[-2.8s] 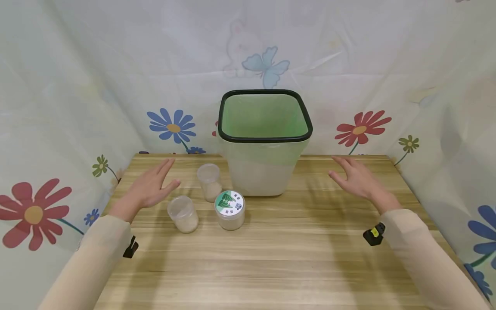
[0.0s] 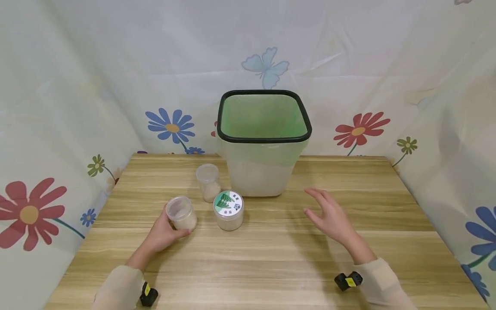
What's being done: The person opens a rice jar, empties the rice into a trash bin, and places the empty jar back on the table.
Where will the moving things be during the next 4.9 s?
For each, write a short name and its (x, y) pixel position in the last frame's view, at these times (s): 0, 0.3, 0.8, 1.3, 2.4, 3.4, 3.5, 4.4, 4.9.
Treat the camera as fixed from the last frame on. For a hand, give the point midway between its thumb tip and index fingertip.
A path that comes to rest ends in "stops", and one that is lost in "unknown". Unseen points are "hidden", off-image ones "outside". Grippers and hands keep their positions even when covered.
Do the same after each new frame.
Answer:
clear plastic rice jar: (182, 215) (182, 216) (186, 215) (188, 214) (207, 215) (229, 203) (231, 201) (241, 196) (244, 195)
clear round jar lid: (177, 207) (178, 207) (183, 205) (186, 203) (211, 204) (236, 192) (238, 191) (250, 189) (257, 189)
left hand: (190, 213) (191, 214) (195, 214) (196, 213) (214, 216) (233, 203) (235, 202) (243, 196) (246, 194)
right hand: (307, 199) (305, 200) (299, 200) (292, 202) unknown

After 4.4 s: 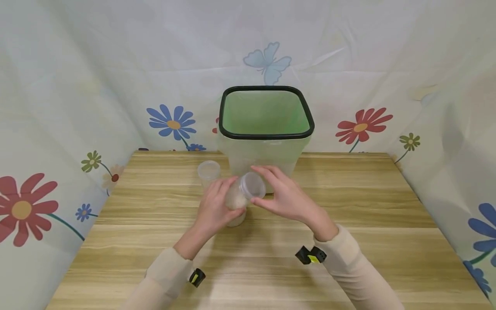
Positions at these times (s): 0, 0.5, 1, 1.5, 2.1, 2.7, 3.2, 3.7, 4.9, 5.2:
clear plastic rice jar: (243, 193) (246, 192) (249, 192) (249, 194) (252, 196) (253, 198) (254, 197) stops
clear round jar lid: (253, 185) (259, 186) (263, 186) (264, 187) (266, 189) (268, 191) (269, 191) (270, 190) stops
left hand: (245, 193) (248, 191) (251, 192) (253, 193) (256, 195) (258, 197) (260, 197) stops
right hand: (255, 184) (255, 183) (259, 185) (261, 186) (265, 188) (268, 191) (268, 191) (270, 191) (272, 185) (273, 184)

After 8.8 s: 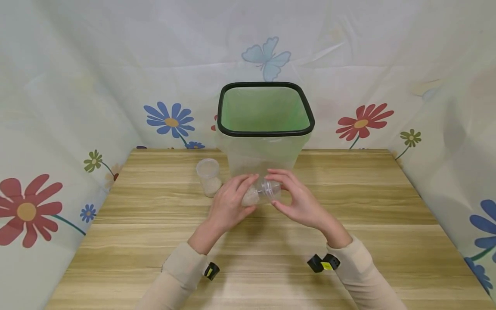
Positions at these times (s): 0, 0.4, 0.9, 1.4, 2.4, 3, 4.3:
clear plastic rice jar: (255, 193) (255, 193) (255, 192) (255, 192) (254, 191) (249, 190) (244, 192)
clear round jar lid: (273, 189) (272, 189) (272, 186) (273, 187) (275, 186) (285, 184) (301, 195)
left hand: (260, 191) (260, 191) (261, 192) (261, 192) (258, 190) (251, 189) (247, 190)
right hand: (272, 189) (272, 189) (274, 183) (273, 187) (276, 186) (284, 184) (300, 192)

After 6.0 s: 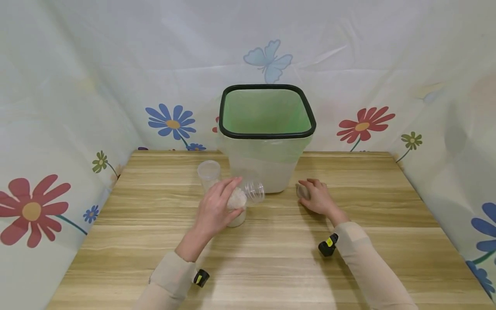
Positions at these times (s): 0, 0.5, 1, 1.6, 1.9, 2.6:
clear plastic rice jar: (243, 195) (237, 194) (223, 185) (204, 179) (193, 166) (182, 142)
left hand: (246, 193) (239, 192) (226, 185) (206, 178) (197, 168) (184, 143)
right hand: (302, 188) (305, 183) (310, 172) (319, 157) (319, 153) (324, 133)

